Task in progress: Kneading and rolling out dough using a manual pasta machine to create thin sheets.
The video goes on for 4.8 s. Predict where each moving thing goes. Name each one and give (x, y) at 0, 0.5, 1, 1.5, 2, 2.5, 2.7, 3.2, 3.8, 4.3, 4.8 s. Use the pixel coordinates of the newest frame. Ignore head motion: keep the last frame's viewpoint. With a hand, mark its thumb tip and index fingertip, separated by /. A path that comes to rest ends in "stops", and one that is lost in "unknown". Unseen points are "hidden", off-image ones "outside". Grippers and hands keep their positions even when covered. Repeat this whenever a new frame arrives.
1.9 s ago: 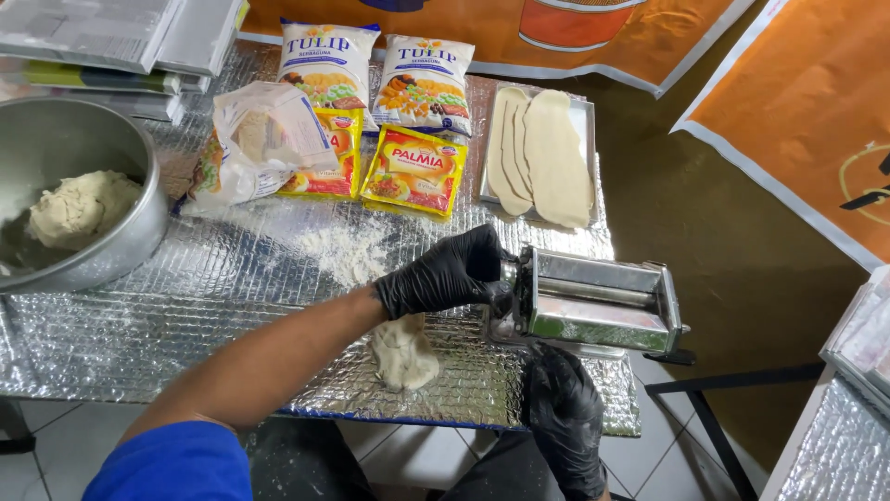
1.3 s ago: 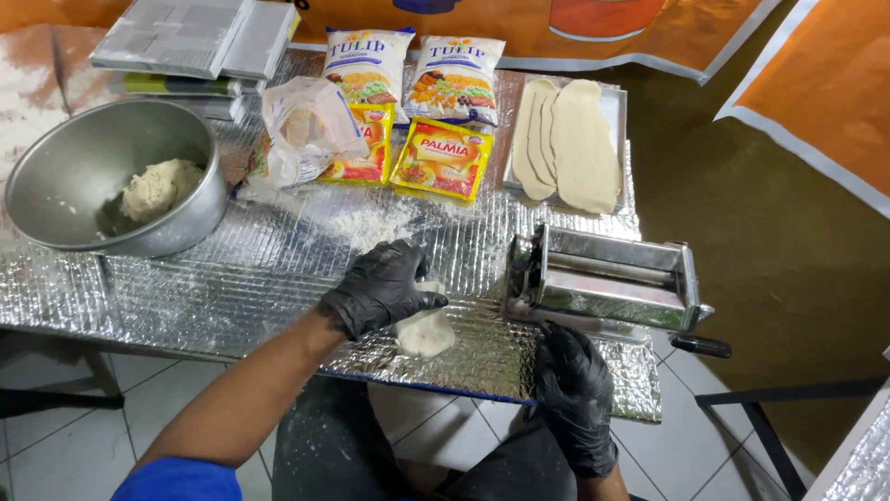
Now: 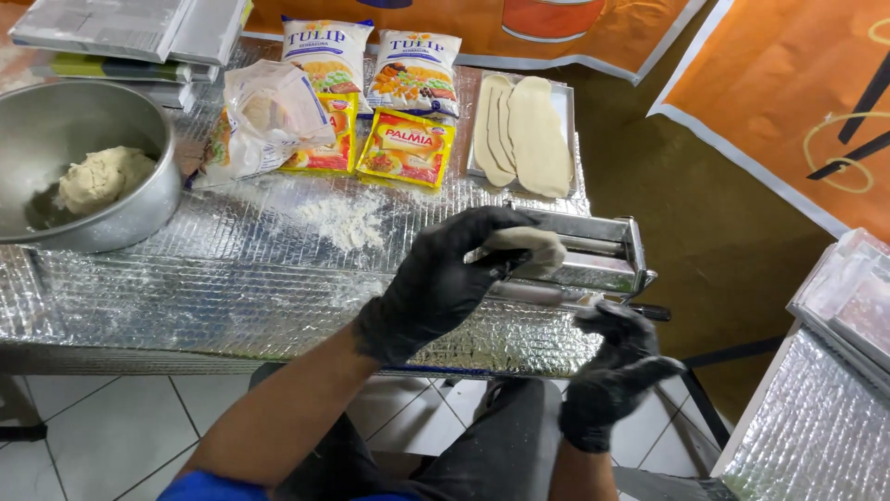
small piece of dough: (528, 250) (616, 218) (604, 214) (601, 202) (589, 213) (589, 216) (589, 215) (577, 229) (568, 239) (559, 223) (559, 223)
pasta machine crank handle: (648, 312) (643, 308) (700, 380) (672, 196) (684, 380) (700, 190) (640, 251) (738, 362) (642, 317) (779, 248) (650, 340)
left hand: (528, 259)/(541, 231) (589, 226)/(614, 202) (587, 237)/(608, 220) (607, 218)/(605, 211) (605, 226)/(583, 218) (581, 212)/(564, 210) (585, 198)/(567, 210) (577, 228)/(567, 230) (543, 233)/(536, 225) (538, 152)/(538, 146) (532, 142)/(535, 133)
right hand: (671, 379)/(608, 311) (687, 303)/(654, 288) (715, 369)/(692, 372) (711, 156)/(689, 202) (728, 343)/(689, 366) (741, 141)/(712, 197) (648, 214)/(648, 251) (831, 334)/(743, 352) (633, 297)/(638, 319) (858, 211)/(791, 251) (648, 324)/(645, 347)

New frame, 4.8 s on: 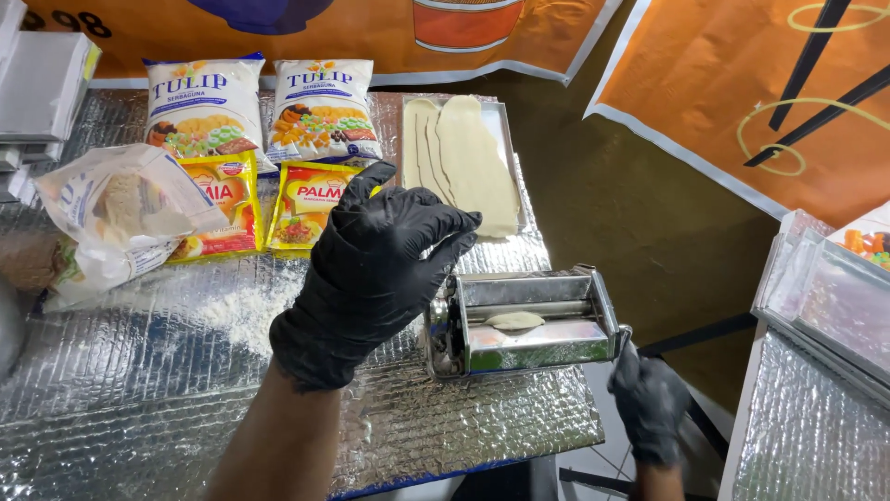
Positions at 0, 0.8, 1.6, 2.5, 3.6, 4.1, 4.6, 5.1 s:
small piece of dough: (515, 321) hidden hidden hidden outside outside outside (292, 464)
pasta machine crank handle: (626, 369) (620, 322) (609, 293) (622, 351) stops
left hand: (468, 232)/(470, 223) (466, 214)/(469, 206) (470, 211)/(463, 208) outside outside/(425, 444) outside (275, 389)/(270, 362) (346, 440)/(327, 419)
right hand: (621, 354)/(622, 377) (608, 291)/(605, 317) (606, 242)/(599, 288) (513, 372)/(523, 338) (472, 500)/(484, 493) (447, 481)/(444, 451) outside (358, 381)/(362, 363)

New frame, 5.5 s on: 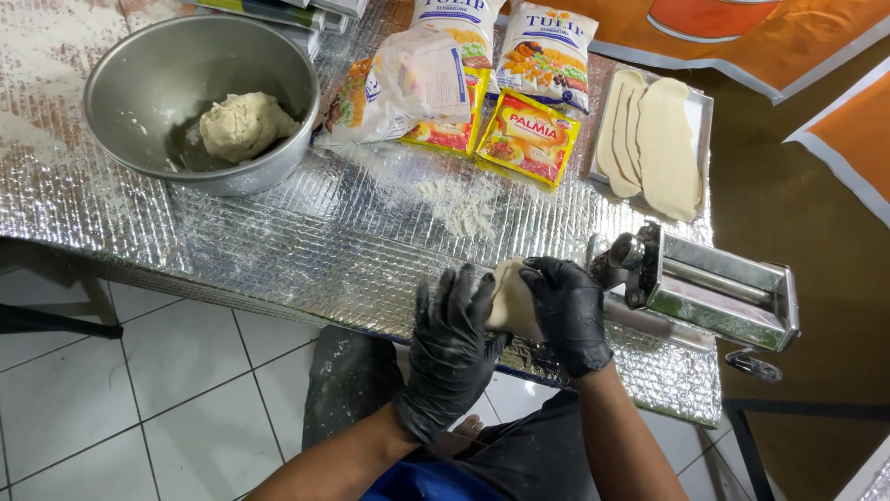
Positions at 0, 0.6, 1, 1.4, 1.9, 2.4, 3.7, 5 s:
small piece of dough: (510, 299) (500, 281) (522, 299) (515, 307) (596, 337) (804, 292) (808, 274) (782, 272)
pasta machine crank handle: (754, 366) (754, 366) (754, 366) (754, 366) (754, 366) hidden (874, 446) outside
left hand: (503, 331)/(488, 277) (517, 365)/(508, 318) (532, 290)/(512, 240) (529, 291)/(516, 268) (610, 332)/(631, 318) (833, 295)/(856, 268) (819, 286)/(819, 273) (789, 267)/(771, 263)
right hand: (523, 272)/(519, 265) (493, 325)/(512, 265) (588, 383)/(577, 361) (618, 371)/(600, 340) (574, 358)/(577, 294) (747, 307)/(785, 291) outside outside

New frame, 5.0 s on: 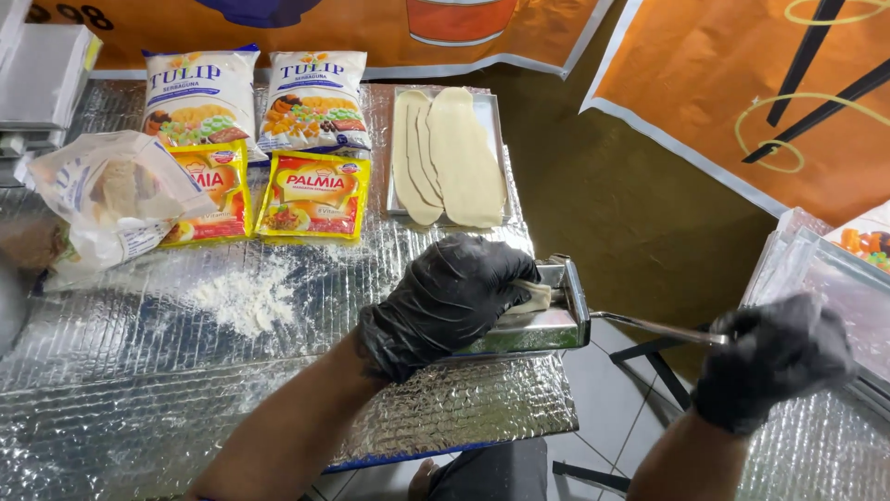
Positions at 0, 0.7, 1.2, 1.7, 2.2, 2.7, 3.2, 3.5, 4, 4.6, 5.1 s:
small piece of dough: (531, 296) (517, 309) (492, 300) stops
pasta machine crank handle: (730, 340) (612, 384) (707, 258) (606, 328) (737, 370) (606, 285) (737, 298) (602, 241) (601, 368) stops
left hand: (537, 288)/(526, 285) (519, 291)/(515, 292) (445, 229)/(449, 232) (389, 210)/(404, 170) (353, 189)/(369, 156) (334, 185)/(375, 163) (326, 180)/(347, 157) (335, 179)/(265, 66) (399, 297)/(398, 255) (417, 314)/(414, 289) (410, 324)/(409, 288)
right hand: (787, 316)/(809, 292) (613, 367)/(619, 360) (770, 207)/(759, 208) (592, 313)/(599, 329) (796, 351)/(796, 321) (595, 236)/(597, 283) (739, 232)/(710, 256) (616, 194)/(611, 241) (624, 362)/(582, 353) (598, 361)/(581, 346) (597, 358)/(597, 338)

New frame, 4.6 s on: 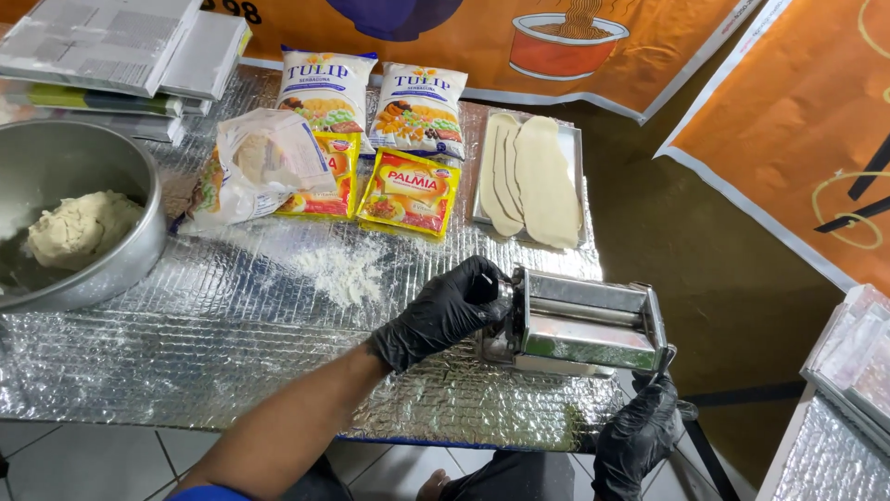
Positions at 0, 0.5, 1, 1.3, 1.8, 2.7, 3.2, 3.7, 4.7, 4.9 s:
small piece of dough: (590, 307) (590, 307) (590, 307) (590, 307) (590, 307) (590, 307) (590, 307) (527, 368) (464, 451) (441, 461)
left hand: (501, 312)/(504, 288) (499, 318)/(505, 286) (498, 321)/(503, 288) (500, 321)/(505, 287) (467, 312)/(452, 256) (545, 414)/(545, 397) (539, 430)/(532, 412) (507, 418)/(502, 401) (455, 382)/(448, 391) (427, 372)/(400, 404)
right hand: (666, 387)/(645, 373) (667, 384)/(661, 368) (667, 383)/(657, 366) (664, 390)/(659, 368) (674, 394)/(666, 360) (652, 372)/(679, 362) (537, 364)/(568, 382) (540, 369)/(557, 363) (517, 451)/(493, 419) (487, 467)/(474, 438)

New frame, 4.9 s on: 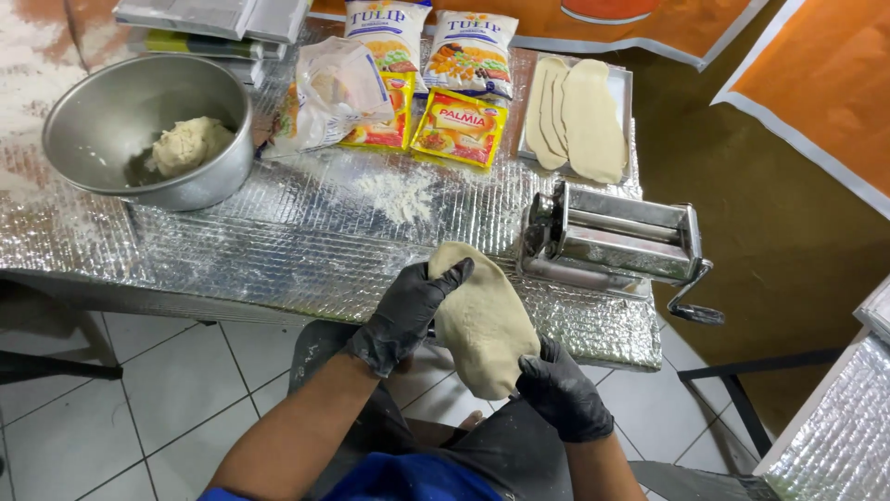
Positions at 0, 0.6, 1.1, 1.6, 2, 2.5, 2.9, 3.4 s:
small piece of dough: (483, 320) (627, 192) (634, 182) (646, 186) (660, 193) (653, 207) (640, 214) (642, 228)
pasta machine crank handle: (697, 313) (697, 313) (697, 313) (697, 313) (690, 321) (852, 235) (691, 274) (837, 315)
left hand: (472, 264)/(448, 290) (673, 146)/(660, 161) (685, 127)/(684, 134) (714, 139)/(718, 135) (717, 151)/(730, 142) (706, 158)/(726, 161) (679, 163)/(700, 164) (693, 175)/(689, 192)
right hand: (522, 360)/(511, 339) (623, 260)/(646, 232) (641, 225)/(652, 215) (665, 232)/(684, 201) (715, 295)/(683, 322) outside/(860, 236) (706, 223)/(687, 268) outside

